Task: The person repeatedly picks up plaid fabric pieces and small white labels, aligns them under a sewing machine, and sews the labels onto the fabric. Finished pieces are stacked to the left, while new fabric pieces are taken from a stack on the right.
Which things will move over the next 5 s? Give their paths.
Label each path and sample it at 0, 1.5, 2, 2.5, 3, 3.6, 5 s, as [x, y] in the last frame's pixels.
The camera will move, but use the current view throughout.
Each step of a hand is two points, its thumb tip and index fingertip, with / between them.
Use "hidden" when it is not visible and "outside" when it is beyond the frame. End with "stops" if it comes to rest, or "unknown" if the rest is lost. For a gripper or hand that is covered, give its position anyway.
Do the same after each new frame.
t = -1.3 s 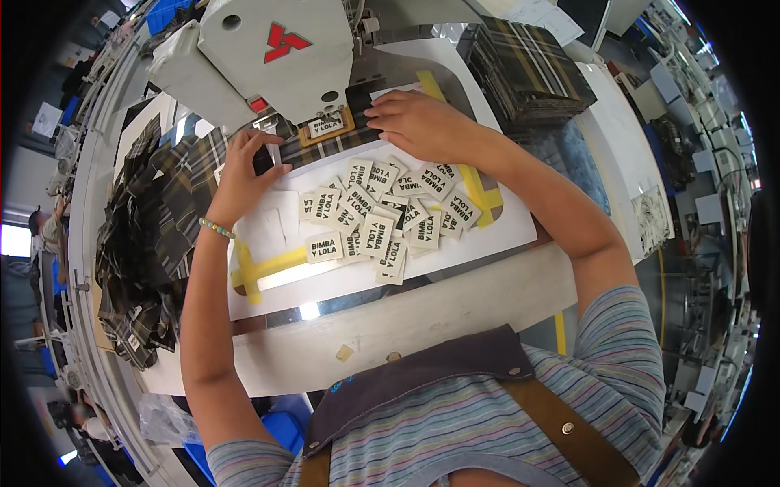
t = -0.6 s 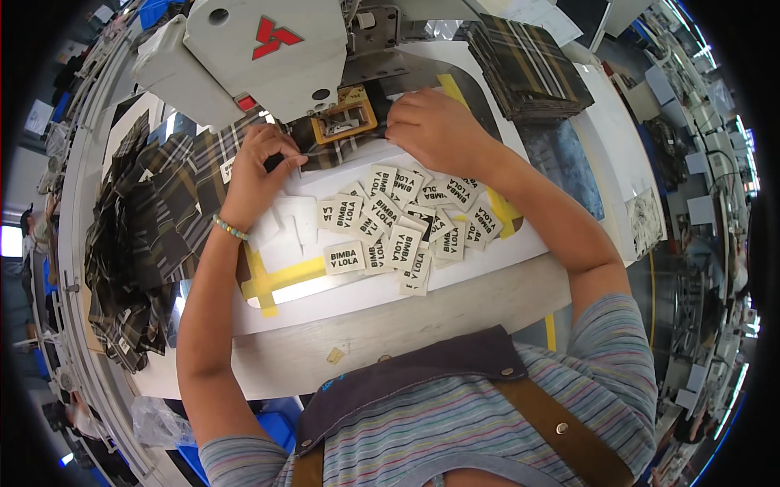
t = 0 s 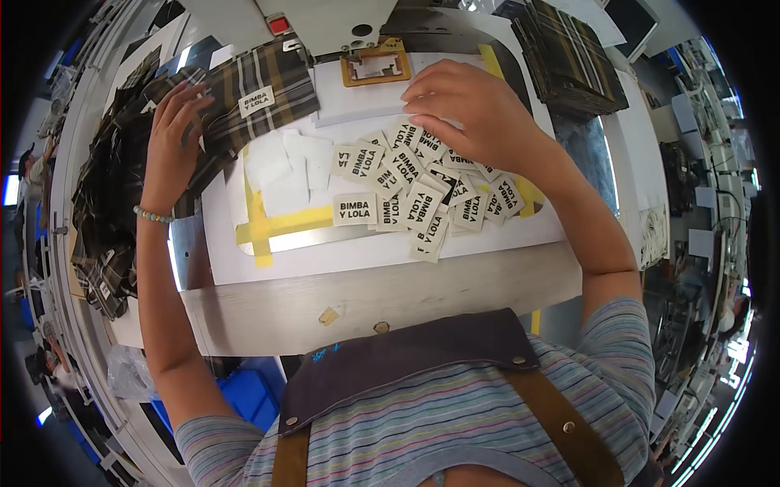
white backing sheet: [305, 161] [458, 89] [405, 77] [387, 73] [380, 74] [378, 69] [379, 67]
left hand: [202, 125]/[210, 102] [317, 197]/[320, 139] [328, 192]/[331, 143] [399, 164]/[398, 114] [383, 157]/[373, 104] [384, 154]/[373, 96] [238, 109]/[238, 81]
right hand: [416, 123]/[413, 113] [471, 95]/[463, 91] [424, 64]/[422, 61] [417, 68]/[409, 55] [434, 68]/[422, 52] [399, 126]/[393, 89] [573, 62]/[571, 59]

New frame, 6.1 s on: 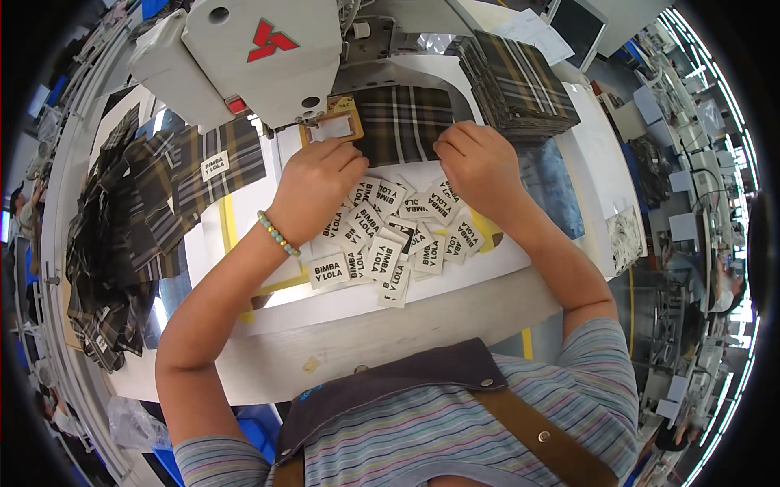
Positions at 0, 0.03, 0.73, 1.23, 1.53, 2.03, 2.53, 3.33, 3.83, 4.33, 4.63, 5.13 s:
plaid fabric piece: [400, 124] [394, 124] [333, 140] stops
white BIMBA Y LOLA label: [366, 191] [366, 191] [366, 191] [366, 191] [366, 191] [366, 191] [369, 180] [349, 172] [334, 131] stops
left hand: [352, 171]/[361, 163] [346, 172]/[355, 163] [278, 203]/[287, 175] [283, 209]/[292, 171] [282, 210]/[290, 173] [285, 213]/[291, 178] [284, 206]/[287, 173] [336, 186]/[333, 178] [312, 173]/[313, 153] [317, 176]/[320, 146] stops
right hand: [447, 158]/[444, 156] [442, 156]/[439, 155] [404, 175]/[388, 147] [407, 176]/[390, 147] [407, 176]/[389, 147] [403, 170]/[390, 150] [370, 170]/[374, 161] [367, 163]/[364, 158] [339, 115]/[341, 113] [335, 121]/[335, 117] [349, 116]/[336, 116] [369, 140]/[344, 133]

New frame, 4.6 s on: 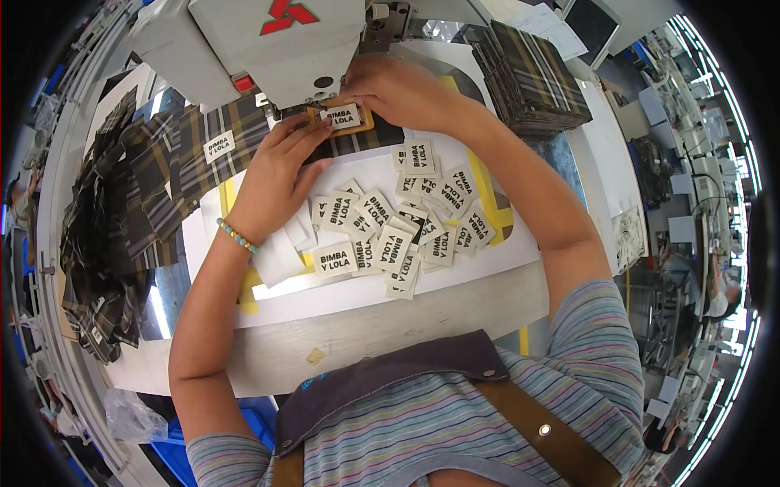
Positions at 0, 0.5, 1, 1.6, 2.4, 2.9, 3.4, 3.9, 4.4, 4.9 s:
plaid fabric piece: [344, 127] [344, 127] [339, 134] [338, 134] [340, 134] [339, 124] [345, 119] [320, 135] [325, 131] [326, 129]
white BIMBA Y LOLA label: [341, 117] [341, 119] [331, 117] [332, 119] [333, 119] [339, 108] [341, 108] [320, 123] [324, 121] [327, 120]
left hand: [325, 162]/[329, 130] [322, 161]/[331, 129] [323, 165]/[328, 134] [304, 165]/[307, 132] [301, 165]/[303, 137] [284, 157]/[288, 131] [288, 161]/[300, 129] [300, 160]/[313, 128] [304, 159]/[318, 129] [308, 154]/[322, 124]
right hand: [359, 101]/[345, 100] [379, 126]/[353, 118] [363, 132]/[337, 127] [363, 131]/[333, 126] [364, 127]/[334, 126] [369, 114]/[345, 111] [447, 107]/[427, 99] stops

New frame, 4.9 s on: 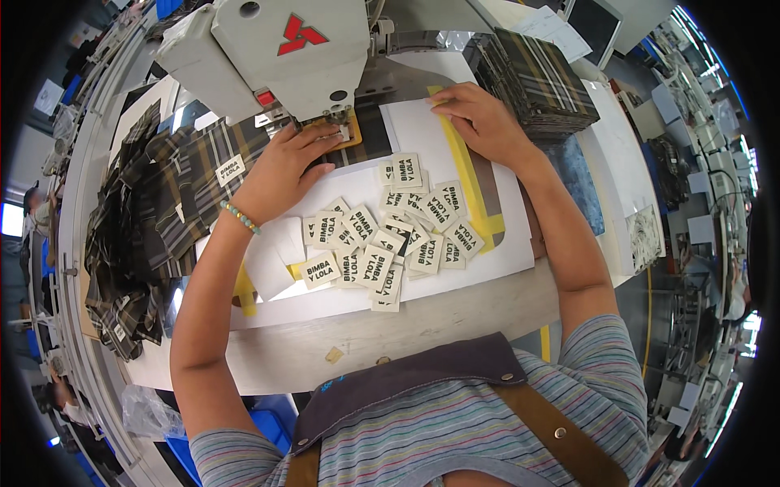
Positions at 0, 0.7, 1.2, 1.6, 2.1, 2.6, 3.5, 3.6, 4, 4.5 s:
plaid fabric piece: [339, 141] [330, 133] [343, 136] [356, 140] [354, 132] [334, 152] [244, 158] [229, 158] [225, 168] [224, 166]
white BIMBA Y LOLA label: [340, 133] [337, 128] [337, 128] [356, 128] [354, 130] [332, 157] [240, 164] [227, 163] [223, 172] hidden
white backing sheet: hidden [301, 232] [301, 232] [301, 232] [301, 232] [301, 232] [301, 232] [301, 232] [301, 232] [281, 230]
left hand: [325, 165]/[336, 137] [286, 164]/[287, 132] [308, 163]/[299, 130] [321, 150]/[304, 139] [320, 157]/[308, 145] [287, 178]/[279, 174] [250, 171]/[241, 136] [235, 170]/[227, 137] [226, 174]/[219, 146] [264, 193]/[263, 172]
right hand: [455, 118]/[436, 111] [412, 130]/[390, 116] [401, 137]/[392, 123] [389, 162]/[398, 139] [395, 161]/[401, 141] [390, 181]/[383, 175] [414, 178]/[412, 166] [406, 187]/[402, 176] [332, 267]/[318, 251] [318, 258]/[322, 256]

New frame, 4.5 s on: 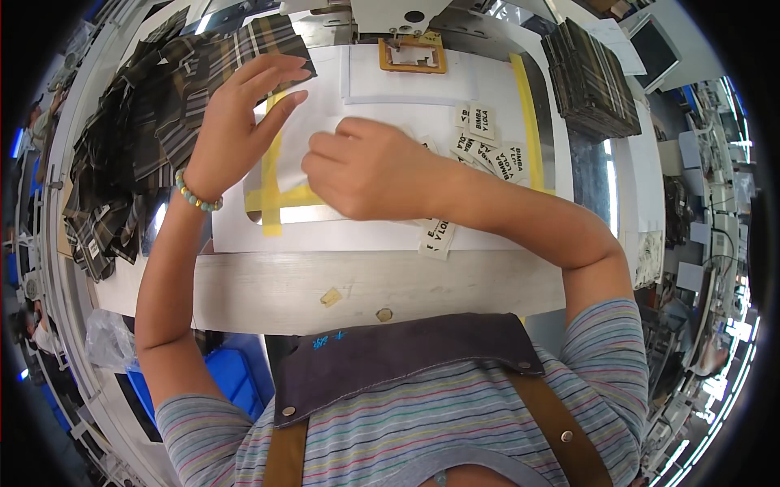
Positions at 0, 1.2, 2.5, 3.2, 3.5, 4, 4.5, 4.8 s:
white backing sheet: [305, 144] [392, 100] [409, 65] [411, 61] stops
left hand: [299, 96]/[304, 74] [381, 91]/[387, 72] [393, 149]/[406, 103] [391, 139]/[395, 84] [405, 141]/[403, 83] [410, 137]/[409, 75] [296, 106]/[297, 64] [304, 101]/[312, 62]
right hand: [342, 181]/[348, 180] [426, 101]/[429, 89] [442, 66]/[443, 61] [426, 122]/[426, 81] [426, 120]/[427, 79] [457, 103]/[458, 75] [597, 98]/[596, 82] [601, 97]/[601, 88]

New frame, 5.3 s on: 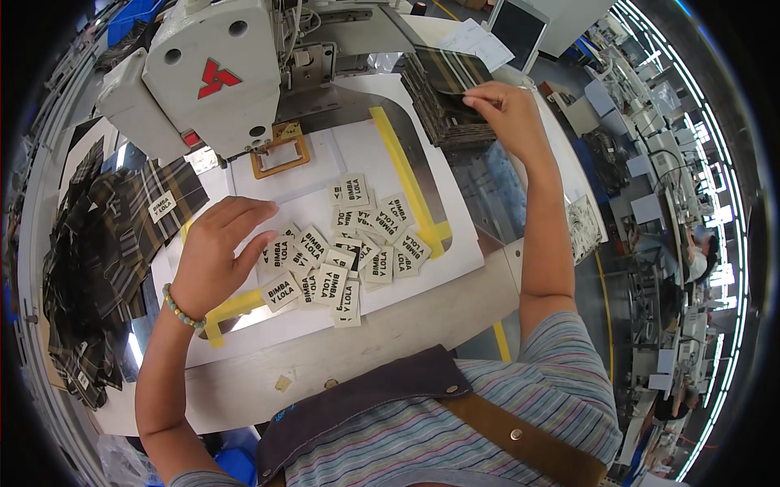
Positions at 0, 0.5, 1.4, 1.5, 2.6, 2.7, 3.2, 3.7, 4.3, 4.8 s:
plaid fabric piece: [461, 75] [408, 106] [309, 147] [304, 149] [282, 169] stops
white BIMBA Y LOLA label: [355, 189] [355, 189] [355, 189] [355, 189] [355, 189] [355, 189] [355, 189] [355, 189] [340, 164] [310, 213]
left hand: [269, 236]/[273, 211] [351, 192]/[365, 156] [270, 200]/[273, 195] [264, 201]/[267, 195] [235, 237]/[241, 207] [236, 239]/[242, 210] [243, 240]/[244, 210] [243, 243]/[246, 211] [253, 231]/[250, 197] [295, 220]/[296, 218]
right hand: [469, 100]/[467, 94] [374, 153]/[373, 147] [374, 172]/[364, 165] [366, 173]/[357, 166] [344, 201]/[333, 172] [347, 200]/[334, 171] [355, 191]/[341, 172] [360, 180]/[349, 161] [355, 159]/[357, 156] [321, 196]/[319, 191]

